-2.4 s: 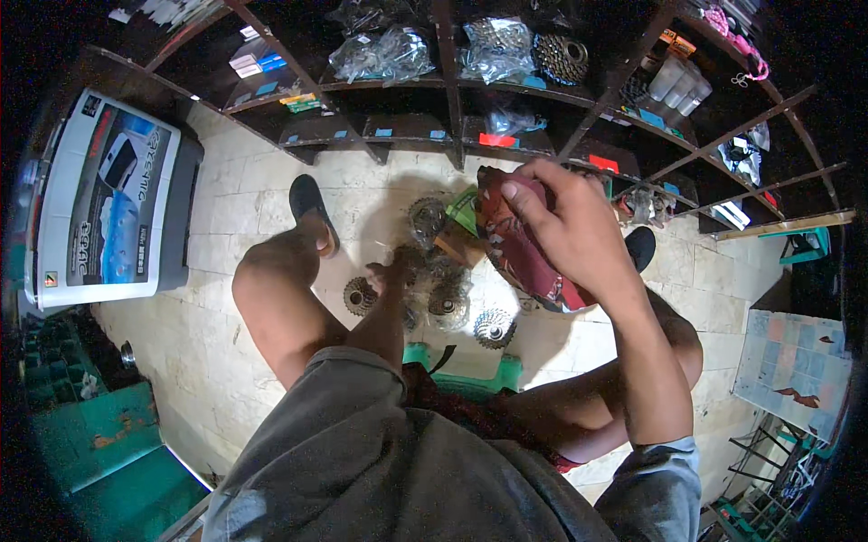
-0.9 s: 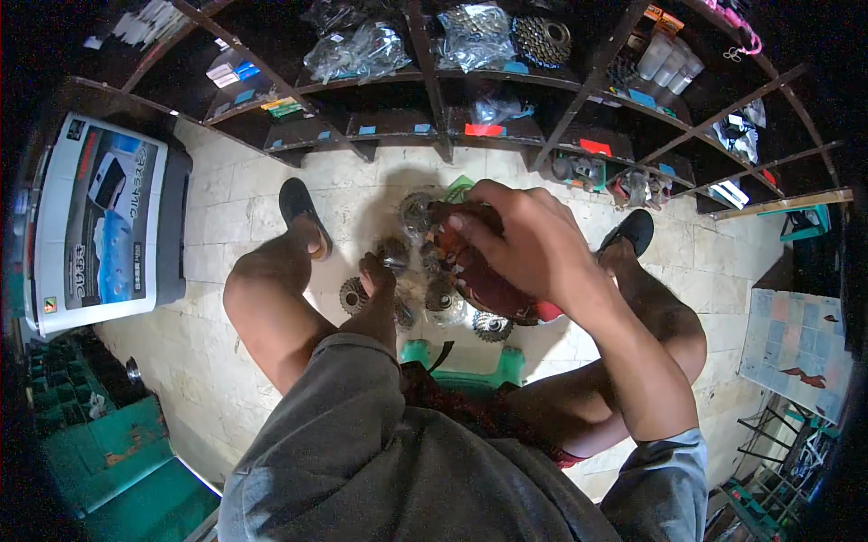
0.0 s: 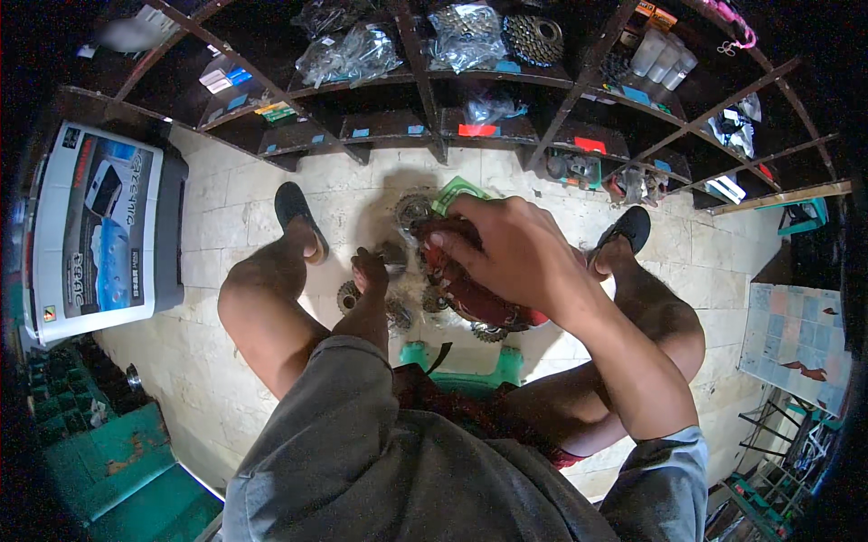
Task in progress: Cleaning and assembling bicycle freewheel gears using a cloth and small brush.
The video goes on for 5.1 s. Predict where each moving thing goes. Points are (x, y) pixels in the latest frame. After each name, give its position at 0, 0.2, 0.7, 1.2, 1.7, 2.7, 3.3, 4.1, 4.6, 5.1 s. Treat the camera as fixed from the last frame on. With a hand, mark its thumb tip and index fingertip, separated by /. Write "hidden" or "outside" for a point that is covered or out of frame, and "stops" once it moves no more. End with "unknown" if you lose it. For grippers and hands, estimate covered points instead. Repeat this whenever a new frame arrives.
red and brown striped cloth: (472, 278) (471, 280) (467, 290) (466, 287) (469, 283) (472, 166) (506, 209) (460, 258) (475, 257) (512, 244)
freewheel in clear plastic bag: (391, 257) (389, 258) (394, 260) (394, 268) (400, 277) hidden (420, 179) (432, 170) (444, 189) (460, 169)
left hand: (375, 258)/(367, 255) (390, 259)/(371, 259) (404, 267)/(371, 234) (400, 266)/(372, 251) (397, 264)/(380, 257) (409, 137)/(467, 111) (393, 138)/(446, 136) (391, 151)/(434, 154) (440, 158)/(433, 157) (415, 129)/(423, 122)
right hand: (444, 236)/(460, 220) (445, 236)/(463, 220) (442, 252)/(453, 232) (441, 248)/(450, 226) (437, 247)/(451, 226) (435, 194)/(489, 95) (528, 138)/(515, 139) (477, 182)/(470, 191) (466, 180)/(462, 153) (537, 131)/(524, 119)

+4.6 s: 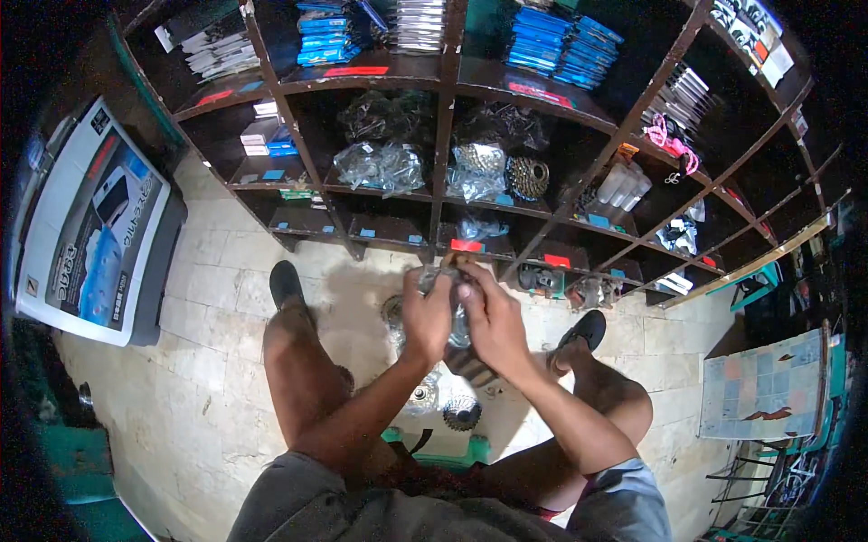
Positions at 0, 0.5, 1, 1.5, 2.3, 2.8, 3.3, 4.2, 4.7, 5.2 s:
red and brown striped cloth: (471, 350) (501, 340) (520, 308) (517, 311) (543, 304) (549, 289) (475, 257) (485, 297) (473, 303) (468, 303)
freewheel in clear plastic bag: (448, 295) (463, 281) (365, 125) (365, 127) (366, 132) (366, 132) (366, 132) hidden hidden hidden
freewheel in clear plastic bag: (420, 394) (420, 394) (420, 394) (420, 394) (416, 387) (417, 393) (408, 330) (384, 130) (378, 128) (372, 126)
left hand: (447, 270)/(438, 268) (436, 246)/(439, 240) (363, 121)/(344, 89) (348, 137)/(340, 131) (431, 394)/(416, 372) (431, 389)/(430, 385) (485, 293)/(505, 264) (364, 98)/(374, 109) (372, 45)/(380, 54) (381, 79)/(378, 84)
right hand: (469, 290)/(467, 269) (526, 259)/(517, 248) (541, 261)/(542, 248) (532, 265)/(532, 254) (567, 259)/(567, 248) (579, 245)/(583, 226) (486, 307)/(484, 269) (502, 285)/(497, 265) (488, 295)/(481, 276) (483, 302)/(478, 281)

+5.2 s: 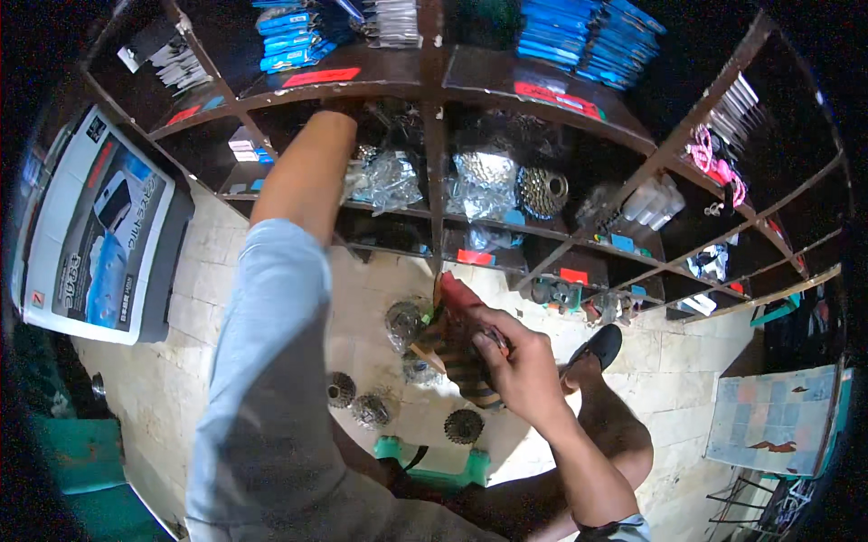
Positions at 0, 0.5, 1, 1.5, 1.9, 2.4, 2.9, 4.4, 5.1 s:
red and brown striped cloth: (462, 341) (559, 318) (616, 346) (603, 345) (644, 279) (455, 277) (440, 330) (453, 417) (466, 393)
bare dark metal freewheel: (464, 425) (464, 425) (463, 424) (445, 422) (524, 316) hidden hidden (433, 320) (442, 314)
left hand: (380, 72)/(377, 76) (425, 261)/(434, 253) (459, 438)/(463, 406) (448, 420)/(442, 419) (487, 258)/(533, 291) (470, 319)/(478, 270) (434, 279)/(497, 257) (454, 297)/(466, 261) (465, 296)/(470, 273)
right hand: (480, 342)/(476, 317) (614, 268)/(601, 245) (665, 307)/(646, 288) (655, 301)/(641, 273) (701, 284)/(704, 262) (487, 332)/(493, 285) (447, 408)/(490, 295) (475, 361)/(474, 357) (471, 353)/(466, 329)

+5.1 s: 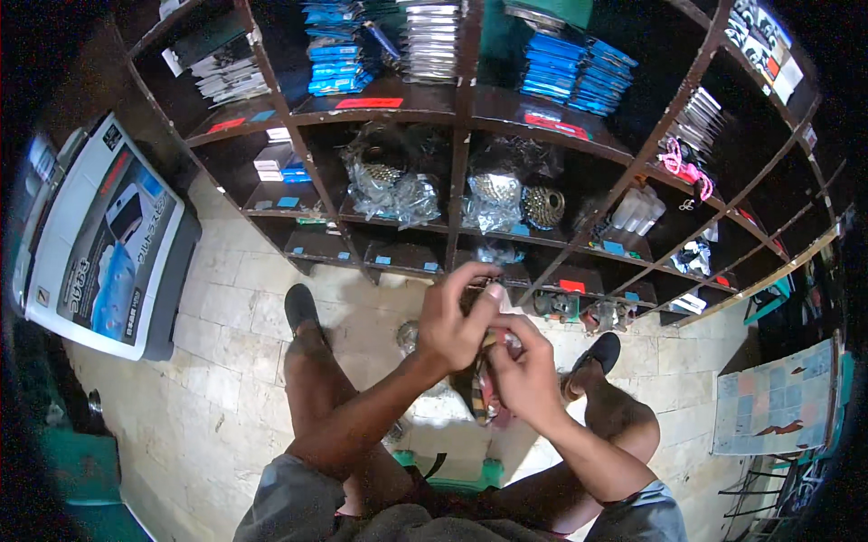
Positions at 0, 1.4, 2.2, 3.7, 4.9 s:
red and brown striped cloth: (491, 379) (476, 354) (476, 375) (457, 368) (511, 326)
bare dark metal freewheel: (477, 295) (493, 307) (489, 322) (492, 313) (502, 316)
left hand: (488, 289)/(489, 272) (492, 303)/(500, 291) (500, 310)/(503, 307) (497, 310)/(500, 290) (509, 312)/(517, 297)
right hand: (493, 343)/(488, 322) (494, 326)/(501, 325) (502, 336)/(504, 339) (498, 343)/(490, 348) (502, 342)/(507, 338)

